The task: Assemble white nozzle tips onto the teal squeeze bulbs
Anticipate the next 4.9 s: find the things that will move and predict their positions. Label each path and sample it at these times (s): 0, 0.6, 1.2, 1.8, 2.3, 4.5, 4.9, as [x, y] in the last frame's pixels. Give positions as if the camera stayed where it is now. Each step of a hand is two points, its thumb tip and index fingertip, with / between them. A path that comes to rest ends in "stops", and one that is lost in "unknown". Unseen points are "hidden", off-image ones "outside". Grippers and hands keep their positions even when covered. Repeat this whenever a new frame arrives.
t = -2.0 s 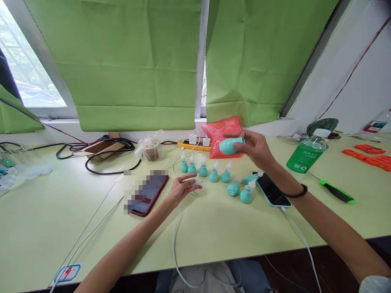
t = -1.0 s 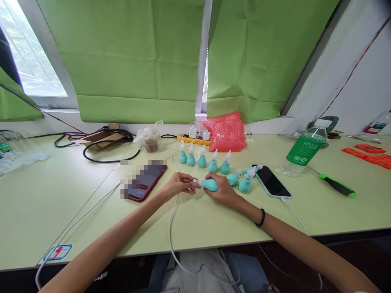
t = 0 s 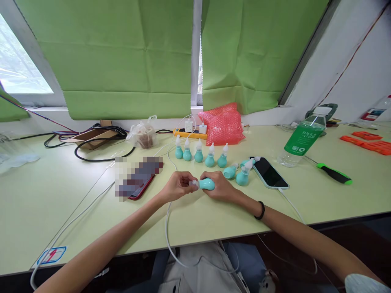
teal squeeze bulb: [207, 184] [209, 173] [209, 177] [207, 181] [207, 181] [184, 164] [184, 164]
teal squeeze bulb: [229, 173] [229, 173] [229, 173] [229, 173] [229, 173] [231, 157] [231, 156]
clear nozzle collar: [195, 185] [197, 167] [197, 172] [196, 174] [195, 177] [183, 155] [183, 155]
white nozzle tip: hidden hidden [186, 167] [187, 172] [186, 174] [183, 150] [183, 150]
left hand: [201, 189]/[198, 186] [186, 179]/[192, 176] [186, 168]/[185, 166] [189, 172]/[190, 170] [189, 174]/[189, 173] unknown
right hand: [205, 188]/[201, 185] [202, 174]/[203, 172] [200, 180]/[202, 176] [200, 183]/[199, 176] [199, 184]/[198, 180] [236, 153]/[233, 148] [252, 145]/[247, 134]

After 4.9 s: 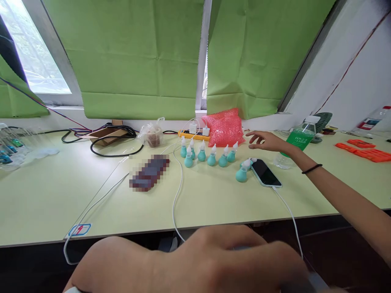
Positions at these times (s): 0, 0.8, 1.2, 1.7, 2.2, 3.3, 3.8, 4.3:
teal squeeze bulb: [241, 175] [241, 175] [241, 175] [241, 175] [241, 175] [220, 177] [214, 181] [214, 182]
clear nozzle collar: [245, 166] [245, 166] [245, 166] [245, 166] [245, 166] [214, 167] [210, 171] [208, 170]
white nozzle tip: [248, 163] [248, 163] [248, 163] [248, 163] [248, 163] [201, 175] hidden hidden
left hand: outside/[297, 292] [178, 192]/[181, 188] [171, 207]/[177, 201] [173, 210]/[178, 203] [188, 190]/[191, 185] [206, 176]/[201, 175] [206, 173]/[205, 175] [204, 171]/[207, 173]
right hand: [250, 147]/[246, 137] [250, 161]/[246, 158] [252, 159]/[247, 156] [245, 156]/[238, 153] [251, 162]/[250, 156] [213, 169]/[215, 170] [210, 172]/[207, 177] [211, 171]/[209, 177]

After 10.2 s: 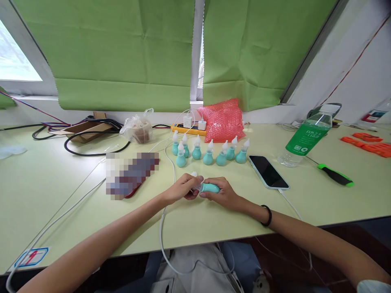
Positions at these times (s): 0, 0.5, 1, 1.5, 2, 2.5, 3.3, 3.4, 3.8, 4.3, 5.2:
teal squeeze bulb: [181, 160] [181, 160] [181, 160] [181, 160] [190, 181] [197, 191] [189, 178] [194, 184] [211, 199] stops
teal squeeze bulb: [210, 188] [216, 167] [209, 173] stops
clear nozzle collar: [181, 151] [181, 151] [181, 151] [181, 151] [197, 175] [204, 189] [193, 163] [198, 168] [210, 182] [208, 179] [208, 178]
white nozzle tip: [181, 146] [181, 146] [181, 146] [181, 146] [203, 171] [213, 177] [208, 186] stops
clear nozzle collar: [198, 186] [195, 178] [193, 180] [197, 185] stops
left hand: [204, 177]/[193, 193] [198, 181]/[200, 176] [194, 182]/[197, 177] [184, 164]/[188, 155] [191, 184]/[195, 176] [205, 194]/[204, 190] [192, 167]/[195, 162] [197, 173]/[200, 168] [208, 186]/[208, 185] [208, 184]/[209, 185] [204, 184]/[207, 185]
right hand: [200, 195]/[200, 194] [213, 166]/[211, 165] [210, 167]/[208, 161] [208, 172]/[210, 163] [215, 182]/[215, 168] [214, 168]/[214, 187] [207, 180]/[213, 184] [208, 185]/[210, 177] [216, 181]/[208, 182] [212, 180]/[201, 180] [210, 177]/[203, 179]

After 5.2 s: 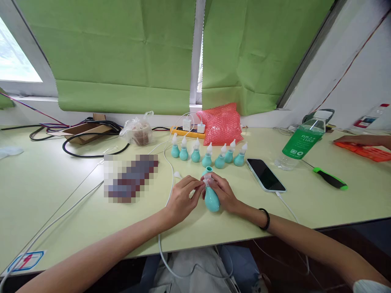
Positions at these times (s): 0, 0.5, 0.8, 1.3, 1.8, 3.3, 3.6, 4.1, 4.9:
teal squeeze bulb: [212, 200] [214, 198] [218, 192] [219, 180] [217, 188] [218, 176] [218, 175] [218, 176] [221, 170]
teal squeeze bulb: [175, 151] [175, 151] [175, 151] [175, 151] [175, 151] [175, 151] [175, 151] [174, 155] [173, 164]
teal squeeze bulb: [184, 154] [184, 154] [184, 154] [184, 154] [184, 154] [184, 154] [184, 154] [184, 154] [193, 152]
clear nozzle collar: [207, 181] [210, 178] [215, 173] [227, 167] [211, 185] hidden hidden hidden hidden
left hand: [203, 187]/[206, 188] [203, 179]/[203, 183] [190, 173]/[189, 176] [180, 178]/[183, 175] [190, 171]/[192, 170] [195, 183]/[199, 169] [198, 191]/[202, 171] [184, 146]/[184, 128] [182, 128]/[183, 137]
right hand: [209, 179]/[202, 182] [212, 176]/[205, 179] [216, 173]/[213, 177] [228, 168]/[220, 172] [204, 189]/[212, 192] [220, 169]/[215, 169] [219, 167]/[216, 166] [218, 163]/[215, 164] [219, 176]/[225, 165]

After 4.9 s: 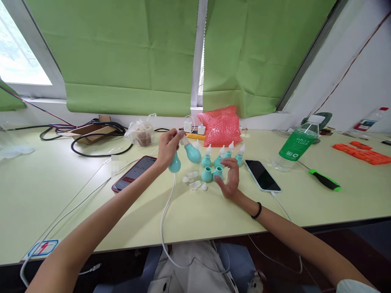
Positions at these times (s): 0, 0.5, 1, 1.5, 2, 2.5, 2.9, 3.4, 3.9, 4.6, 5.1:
teal squeeze bulb: [175, 164] [183, 194] hidden hidden hidden hidden [180, 202] [180, 202] [180, 202] [180, 202] hidden
teal squeeze bulb: [193, 153] [214, 188] [215, 182] [213, 184] [214, 188] [213, 185] [214, 183] [213, 185] stops
left hand: [183, 132]/[184, 139] [206, 162]/[207, 169] [195, 180]/[194, 175] [203, 181]/[200, 181] [204, 180]/[201, 189] [200, 178]/[197, 187] [204, 177]/[204, 177] [203, 178]/[202, 180] [202, 179]/[202, 182] [205, 177]/[202, 178] [202, 177]/[203, 177]
right hand: [216, 176]/[223, 165] [210, 194]/[210, 178] [209, 185]/[209, 172] [208, 185]/[208, 176] [211, 185]/[212, 180] [208, 184]/[211, 181] [207, 183]/[212, 178] [207, 184]/[210, 178] [207, 187]/[213, 182] [210, 182]/[213, 180] [210, 182]/[215, 180]

